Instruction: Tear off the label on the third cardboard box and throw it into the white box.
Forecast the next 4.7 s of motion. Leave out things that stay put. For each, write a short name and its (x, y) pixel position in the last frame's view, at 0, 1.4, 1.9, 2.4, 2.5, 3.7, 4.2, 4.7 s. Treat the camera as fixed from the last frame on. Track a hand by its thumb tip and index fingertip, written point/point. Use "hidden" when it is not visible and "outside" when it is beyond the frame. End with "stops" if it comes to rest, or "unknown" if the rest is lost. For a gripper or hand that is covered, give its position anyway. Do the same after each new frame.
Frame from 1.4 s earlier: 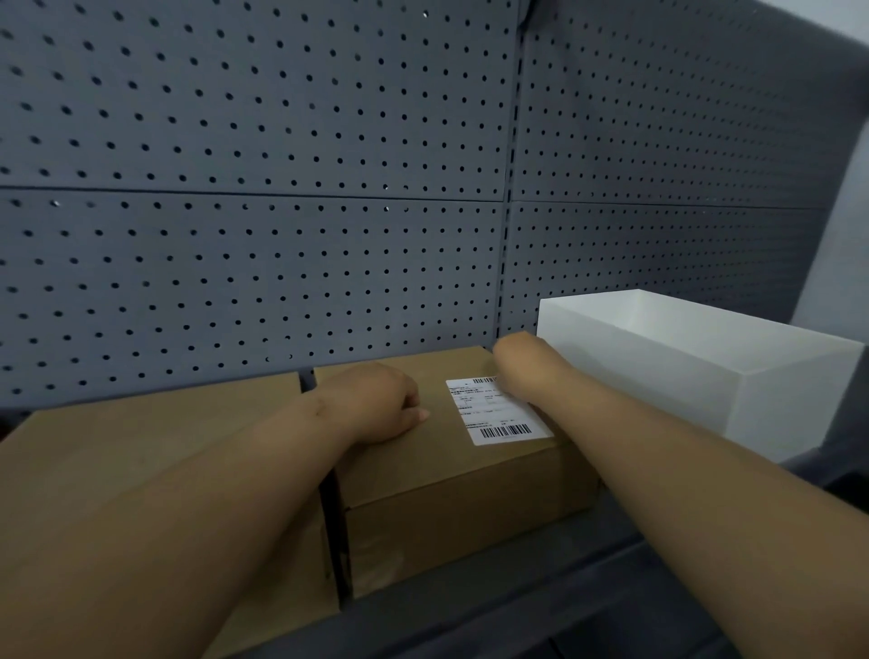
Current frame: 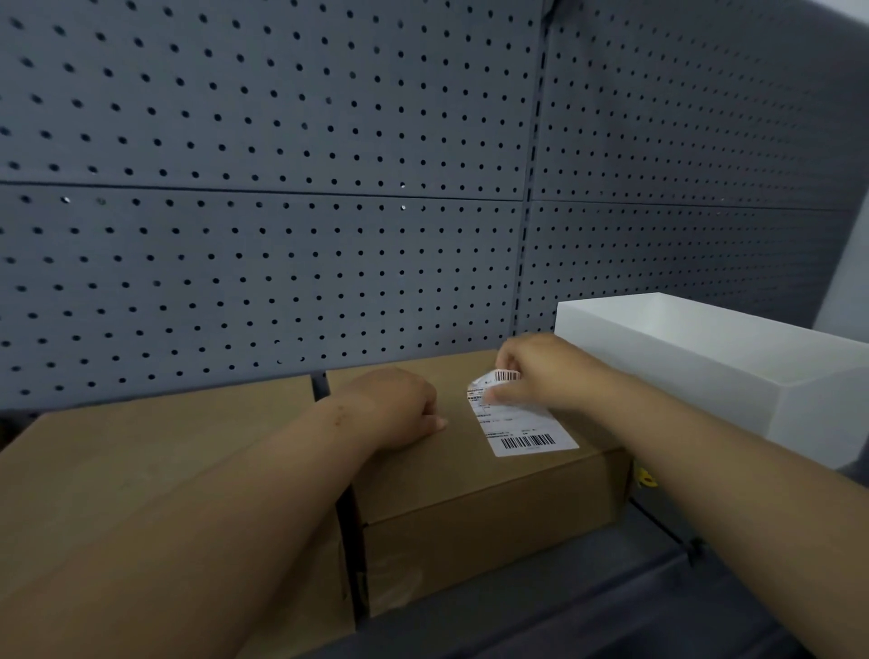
white barcode shipping label: (516, 413) (466, 331) (432, 339) (443, 389) (444, 395) (446, 417) stops
left hand: (445, 413)/(426, 412) (497, 322)/(483, 319) (462, 329)/(417, 366) (443, 372)/(419, 382) (449, 380)/(427, 386) (455, 403)/(421, 423) stops
right hand: (479, 395)/(492, 360) (485, 278)/(473, 298) (498, 363)/(496, 358) (494, 443)/(498, 447) (501, 437)/(513, 455) (492, 438)/(506, 435) (494, 441)/(510, 449) (513, 432)/(525, 456)

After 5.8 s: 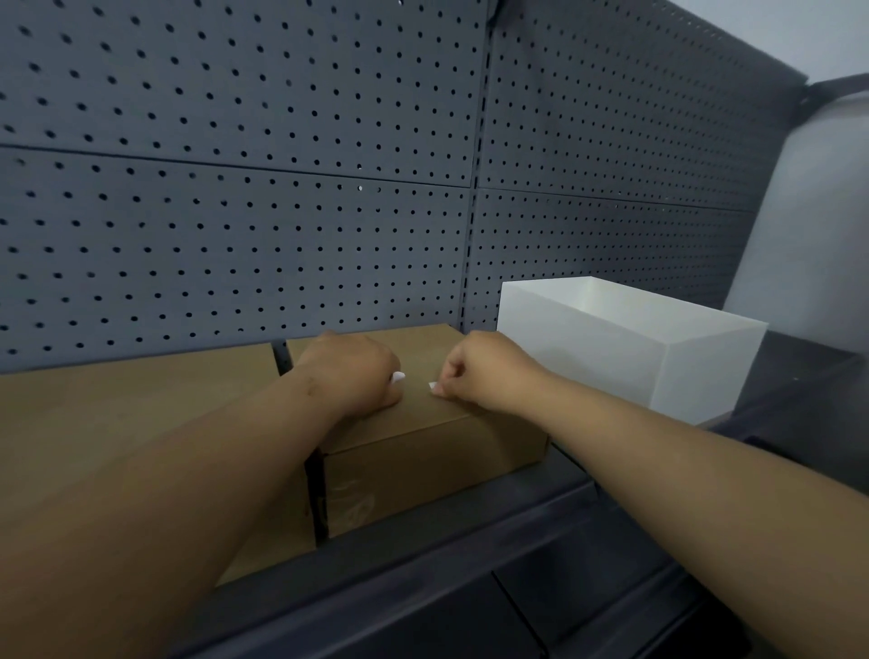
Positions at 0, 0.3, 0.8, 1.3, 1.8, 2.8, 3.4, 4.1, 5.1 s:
white barcode shipping label: (434, 387) (454, 387) (485, 314) (475, 332) (407, 319) (483, 392) (483, 391) (476, 381) hidden
left hand: (406, 364)/(376, 383) (405, 365)/(374, 383) (415, 335)/(393, 345) (483, 326)/(466, 340) (404, 307)/(394, 268) (427, 350)/(401, 376) (423, 350)/(396, 381) (424, 350)/(404, 380) (403, 310)/(401, 323)
right hand: (427, 385)/(443, 390) (461, 364)/(468, 373) (479, 288)/(488, 309) (452, 304)/(483, 304) (488, 387)/(483, 384) (499, 376)/(488, 385) (499, 374)/(494, 381) (480, 355)/(480, 355) (451, 393)/(454, 392)

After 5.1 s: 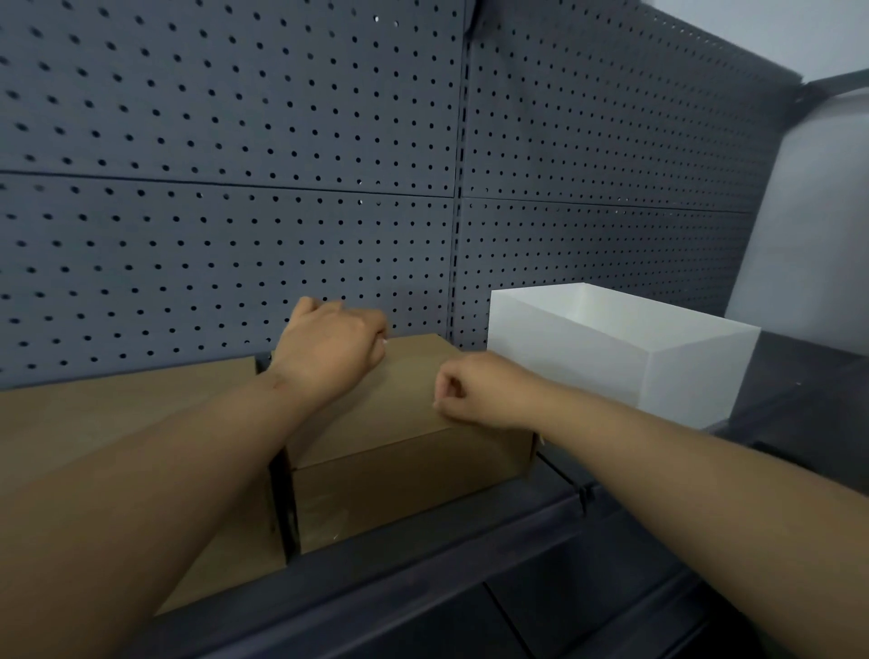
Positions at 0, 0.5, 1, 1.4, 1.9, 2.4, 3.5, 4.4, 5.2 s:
white barcode shipping label: hidden hidden hidden hidden hidden (348, 341) (334, 345) (368, 363) (564, 297)
left hand: (380, 322)/(380, 334) (362, 316)/(357, 329) (356, 322)/(346, 349) (379, 321)/(350, 341) (367, 336)/(364, 339) (343, 324)/(345, 323) (336, 333)/(344, 332) (370, 341)/(371, 352) (575, 291)/(588, 254)
right hand: (430, 405)/(433, 404) (477, 382)/(478, 388) (436, 403)/(435, 409) (463, 391)/(463, 397) (442, 371)/(445, 379) (381, 384)/(381, 392) (386, 391)/(392, 400) (513, 371)/(514, 377) (649, 273)/(641, 285)

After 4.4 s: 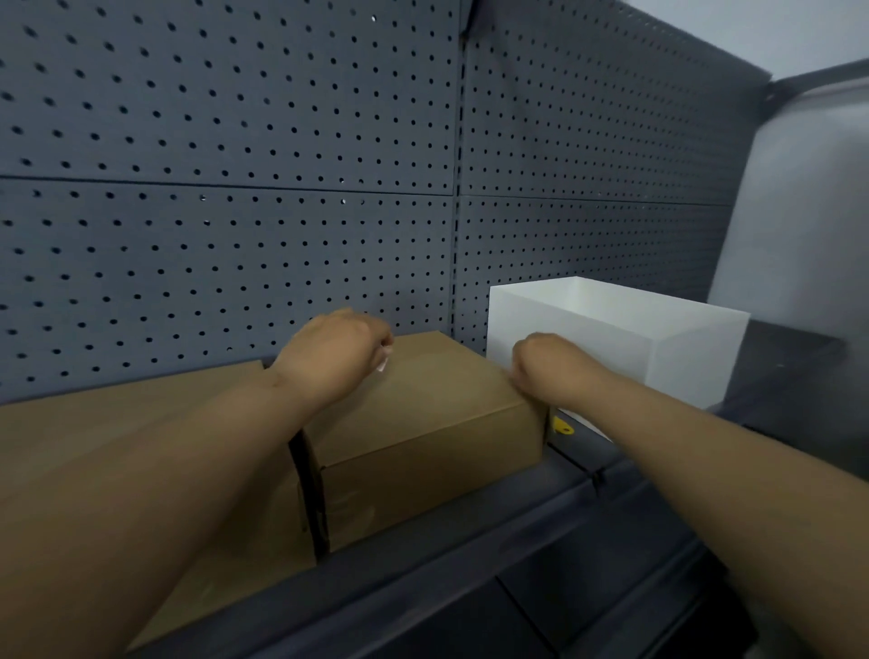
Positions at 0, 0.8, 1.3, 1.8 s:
white barcode shipping label: (382, 361) (568, 290) (624, 308) (613, 319)
left hand: (384, 339)/(384, 350) (579, 284)/(589, 248) (631, 305)/(614, 299) (602, 316)/(606, 316)
right hand: (522, 364)/(523, 370) (648, 264)/(641, 276) (659, 276)/(657, 284) (648, 282)/(656, 292)

